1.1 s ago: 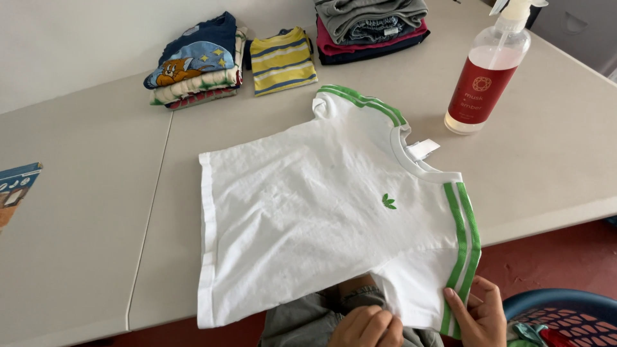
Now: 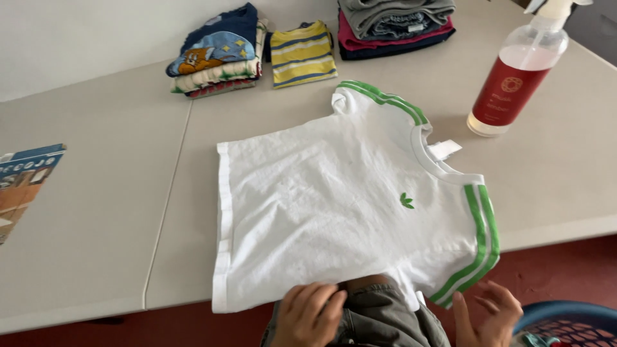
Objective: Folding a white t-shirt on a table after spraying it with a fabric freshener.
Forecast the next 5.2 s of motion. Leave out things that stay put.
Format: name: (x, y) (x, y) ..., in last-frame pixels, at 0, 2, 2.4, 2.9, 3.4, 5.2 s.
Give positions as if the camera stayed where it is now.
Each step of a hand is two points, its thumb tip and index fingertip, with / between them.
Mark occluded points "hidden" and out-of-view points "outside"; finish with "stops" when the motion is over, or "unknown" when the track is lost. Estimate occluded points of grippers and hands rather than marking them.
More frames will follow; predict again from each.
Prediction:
white t-shirt with green stripes and print: (347, 204) (339, 245) (340, 207) (326, 193) (327, 167) (316, 155)
left hand: (340, 303)/(342, 295) (120, 128)/(122, 122) (227, 146)/(228, 143) (209, 136)/(220, 138) (213, 129)/(213, 122) (196, 245)/(191, 230)

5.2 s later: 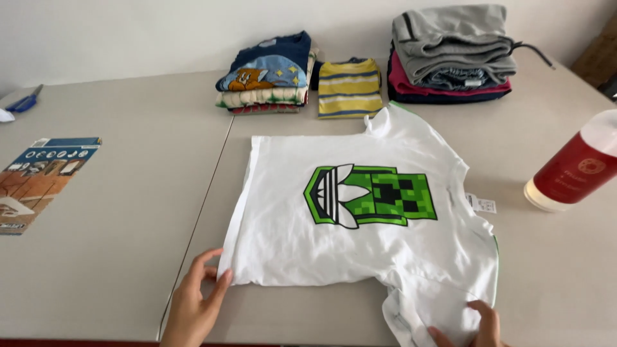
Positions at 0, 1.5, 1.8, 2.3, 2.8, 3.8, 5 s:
white t-shirt with green stripes and print: (364, 198) (373, 208) (375, 209) (375, 208) (372, 208) (357, 209) (368, 206)
left hand: (228, 276)/(223, 256) (352, 298)/(360, 270) (301, 265)/(303, 239) (288, 214)/(276, 194) (275, 201)/(242, 179) (458, 170)/(465, 165) (478, 212)/(481, 183)
right hand: (432, 330)/(473, 305) outside/(407, 317) outside/(414, 340) (463, 337)/(432, 308) (430, 323)/(424, 275) (498, 239)/(509, 253) (452, 268)/(467, 220)

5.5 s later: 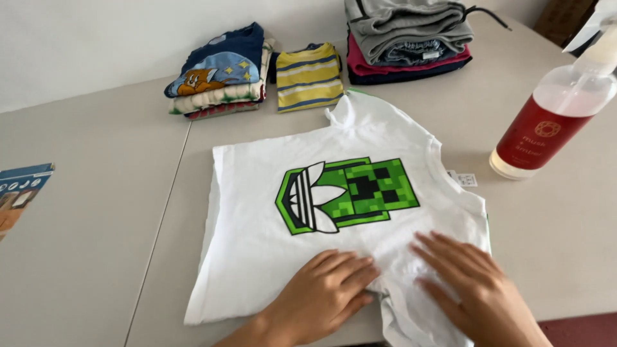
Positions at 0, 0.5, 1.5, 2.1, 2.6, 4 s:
left hand: (368, 296)/(379, 265) (210, 319)/(211, 283) (240, 193)/(225, 183) (252, 256)/(256, 233) (239, 302)/(235, 276) (245, 292)/(242, 311)
right hand: (420, 283)/(409, 245) (456, 338)/(438, 276) (360, 239)/(346, 201) (437, 252)/(423, 223) (462, 273)/(447, 239) (253, 248)/(235, 237)

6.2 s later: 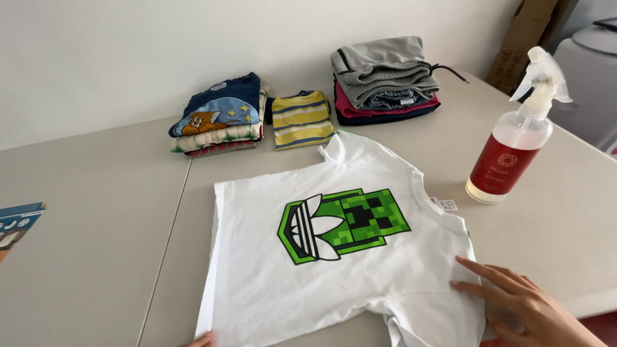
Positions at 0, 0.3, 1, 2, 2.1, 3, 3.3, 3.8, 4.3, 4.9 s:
right hand: (490, 320)/(453, 287) (498, 301)/(468, 269) (480, 259)/(466, 260) (431, 200)/(423, 197) (435, 201)/(430, 201) (437, 226)/(453, 240) (447, 234)/(463, 249) (451, 241)/(468, 255) (513, 253)/(517, 270) (468, 265)/(480, 270)

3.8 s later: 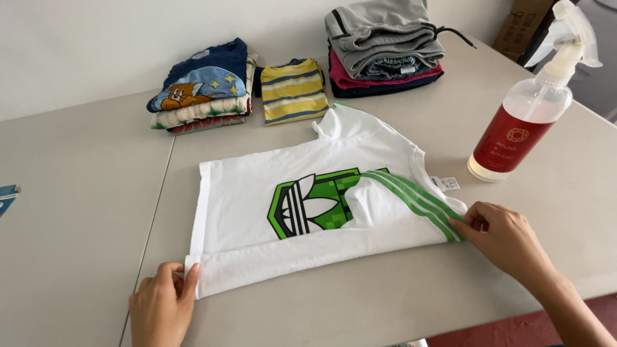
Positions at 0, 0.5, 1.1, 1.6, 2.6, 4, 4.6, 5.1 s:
left hand: (197, 272)/(182, 278) (177, 283)/(167, 270) (192, 282)/(196, 272) (308, 232)/(303, 225) (304, 232)/(298, 206) (308, 231)/(308, 212) (307, 229)/(306, 207) (299, 226)/(302, 204)
right hand: (455, 224)/(472, 238) (526, 240)/(526, 255) (471, 247)/(483, 252) (376, 178)/(384, 177) (376, 184)/(382, 184) (371, 191)/(385, 187) stops

